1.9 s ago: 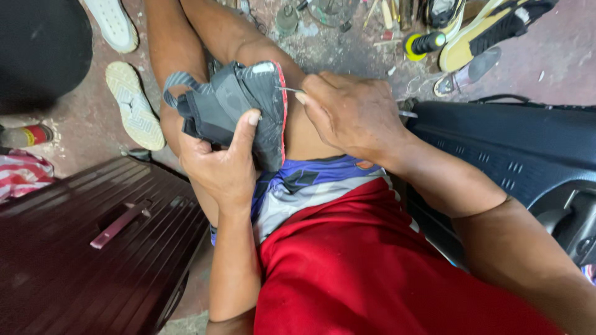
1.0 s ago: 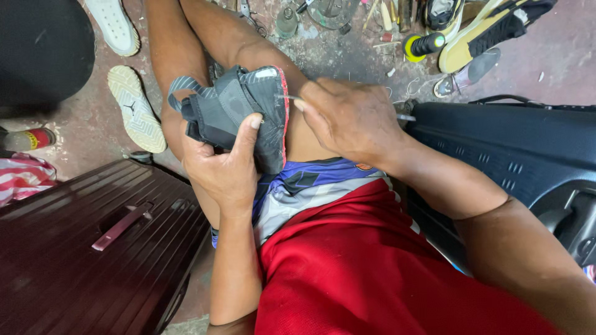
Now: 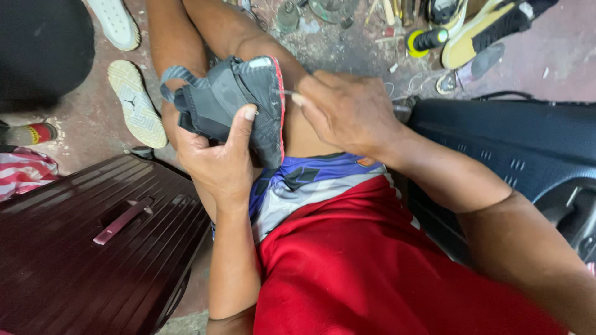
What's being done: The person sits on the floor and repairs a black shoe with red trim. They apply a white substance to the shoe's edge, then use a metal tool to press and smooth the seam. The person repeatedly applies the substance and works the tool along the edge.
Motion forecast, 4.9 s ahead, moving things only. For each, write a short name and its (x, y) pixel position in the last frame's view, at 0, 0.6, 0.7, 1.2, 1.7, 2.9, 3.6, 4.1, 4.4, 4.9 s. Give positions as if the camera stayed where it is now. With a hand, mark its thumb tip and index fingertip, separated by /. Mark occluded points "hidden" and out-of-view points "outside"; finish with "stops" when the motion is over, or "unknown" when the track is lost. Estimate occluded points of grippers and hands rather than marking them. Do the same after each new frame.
black shoe with red trim: (233, 97) (228, 97) (228, 100) (226, 103) (213, 116) (230, 112) (210, 142) (211, 143) (217, 143) (218, 144)
thin metal tool: (288, 93) (279, 90) (274, 95) (278, 108) (269, 95) (287, 100) (278, 148) (371, 107) (364, 104) (366, 101)
left hand: (248, 111)/(212, 95) (246, 113)/(199, 96) (245, 113)/(203, 98) (242, 109)/(204, 99) (226, 128)/(199, 120) (245, 121)/(215, 103) (229, 145)/(199, 118) (229, 149)/(206, 133) (232, 147)/(209, 135) (232, 147)/(211, 133)
right hand: (299, 107)/(312, 102) (290, 104)/(295, 94) (285, 105)/(297, 98) (286, 113)/(295, 105) (280, 106)/(278, 95) (295, 113)/(309, 104) (274, 177)/(299, 142) (272, 179)/(292, 147) (272, 180)/(285, 154) (273, 177)/(286, 150)

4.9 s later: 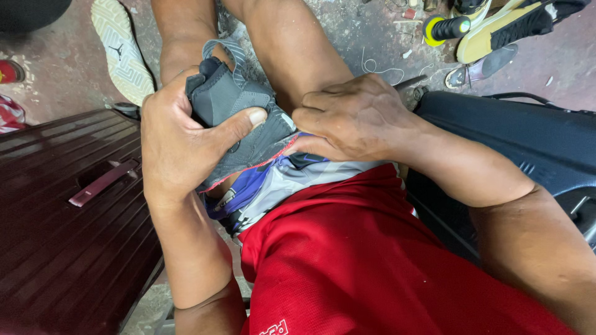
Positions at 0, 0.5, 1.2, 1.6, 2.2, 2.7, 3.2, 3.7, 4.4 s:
black shoe with red trim: (241, 107) (240, 106) (241, 106) (237, 104) (242, 104) (243, 103) (244, 105) (243, 105) (252, 131)
thin metal tool: (410, 83) (405, 82) (403, 83) (398, 82) (392, 80) (391, 77) (381, 71) (388, 78) (386, 84)
left hand: (257, 113)/(234, 94) (257, 110)/(233, 92) (259, 111)/(235, 90) (255, 110)/(230, 95) (260, 110)/(243, 96) (262, 108)/(245, 97) (261, 111)/(251, 98) (262, 110)/(248, 98) (256, 108)/(240, 97)

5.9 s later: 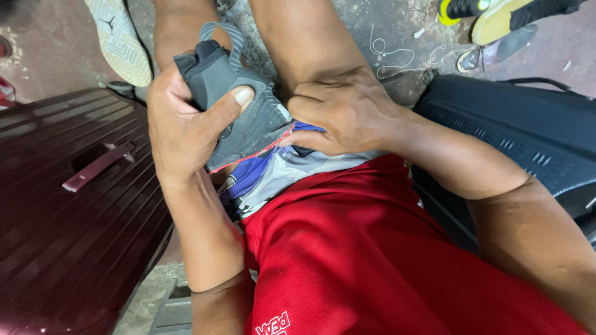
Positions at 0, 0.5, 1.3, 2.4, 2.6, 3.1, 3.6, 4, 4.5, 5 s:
black shoe with red trim: (247, 121) (256, 118) (259, 116) (261, 117) (260, 116) (265, 117) (263, 117) (249, 114) (239, 71) (249, 48)
thin metal tool: (391, 79) (400, 80) (411, 78) (409, 77) (408, 74) (409, 72) (407, 71) (414, 75) (331, 63) (319, 5)
left hand: (248, 94)/(231, 88) (256, 91)/(239, 79) (268, 86)/(249, 77) (269, 85)/(252, 72) (269, 83)/(251, 74) (274, 86)/(251, 82) (270, 85)/(254, 76) (252, 82)/(232, 67) (260, 83)/(231, 42) (267, 57)/(255, 42)
right hand: (286, 143)/(304, 116) (291, 141)/(305, 114) (295, 140)/(312, 112) (294, 139)/(309, 111) (294, 139)/(309, 112) (299, 138)/(311, 111) (297, 138)/(314, 117) (294, 148)/(317, 115) (334, 69)/(311, 52) (338, 22)/outside

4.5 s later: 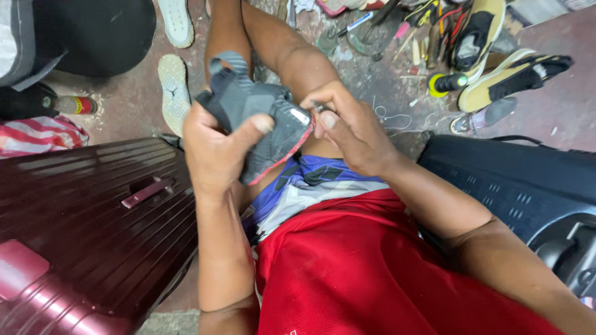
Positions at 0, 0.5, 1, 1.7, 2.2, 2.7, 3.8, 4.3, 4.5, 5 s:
black shoe with red trim: (256, 112) (266, 100) (258, 92) (261, 91) (264, 103) (264, 104) (271, 98) stops
thin metal tool: (319, 108) (313, 73) (295, 76) (298, 86) (296, 98) (294, 94) (304, 84) (305, 84) (304, 89) (304, 99)
left hand: (269, 119)/(252, 94) (278, 106)/(271, 97) (265, 89)/(259, 88) (268, 87)/(264, 85) (265, 92)/(255, 81) (262, 93)/(254, 81) (272, 95)/(261, 88) (272, 96)/(256, 87) (273, 95)/(258, 89) (270, 94)/(248, 82)
right hand: (321, 112)/(307, 101) (326, 83)/(318, 67) (304, 84)/(307, 78) (308, 95)/(311, 86) (308, 106)/(310, 98) (308, 103)/(308, 95) (316, 96)/(318, 86) (318, 97)/(320, 87) (316, 99)/(321, 90) (316, 106)/(316, 98)

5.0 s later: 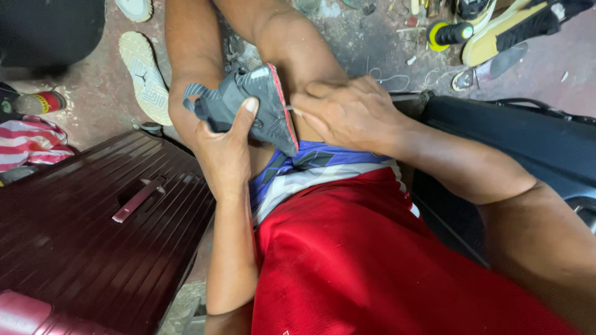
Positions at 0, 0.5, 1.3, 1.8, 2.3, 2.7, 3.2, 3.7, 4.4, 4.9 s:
black shoe with red trim: (250, 102) (227, 106) (241, 109) (240, 115) (243, 120) (244, 120) (247, 118) (248, 119) (230, 112) hidden
thin metal tool: (289, 108) (277, 99) (284, 99) (289, 121) (284, 128) (288, 133) (290, 129) (289, 131) (274, 138) hidden
left hand: (250, 103)/(224, 89) (237, 109)/(204, 92) (229, 132)/(206, 104) (250, 146)/(238, 127) (250, 139)/(247, 126) (255, 130)/(249, 119) (256, 129)/(251, 117) (257, 129)/(252, 117) (218, 115)/(214, 94) (114, 177)/(75, 123)
right hand: (302, 115)/(302, 105) (299, 112)/(297, 102) (292, 98)/(283, 94) (303, 127)/(310, 118) (297, 134)/(304, 124) (296, 135)/(301, 125) (298, 135)/(305, 127) (299, 137)/(308, 129) (284, 147)/(290, 141) (224, 149)/(221, 157)

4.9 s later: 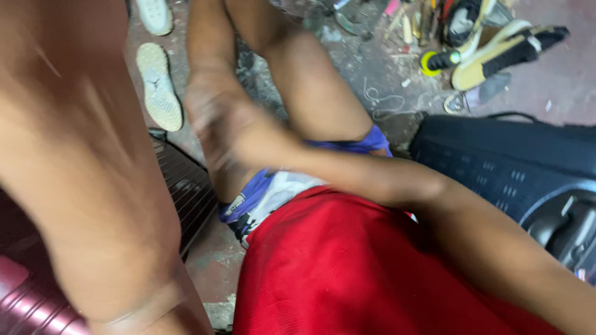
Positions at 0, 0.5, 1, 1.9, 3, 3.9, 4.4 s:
black shoe with red trim: hidden hidden hidden hidden (238, 89) (236, 94) (243, 108)
thin metal tool: hidden hidden hidden hidden (287, 107) (278, 119) (277, 117)
left hand: (134, 59)/(110, 23) (284, 97)/(262, 66) (304, 122)/(283, 92) (269, 113)/(236, 78) (243, 109)/(240, 106) (240, 109)/(237, 106) (249, 137)/(242, 129)
right hand: (221, 120)/(217, 129) (249, 170)/(241, 172) (251, 179)/(241, 174) (249, 181)/(234, 166) (297, 112)/(305, 110) (285, 121)/(293, 118) (284, 117)/(296, 115)

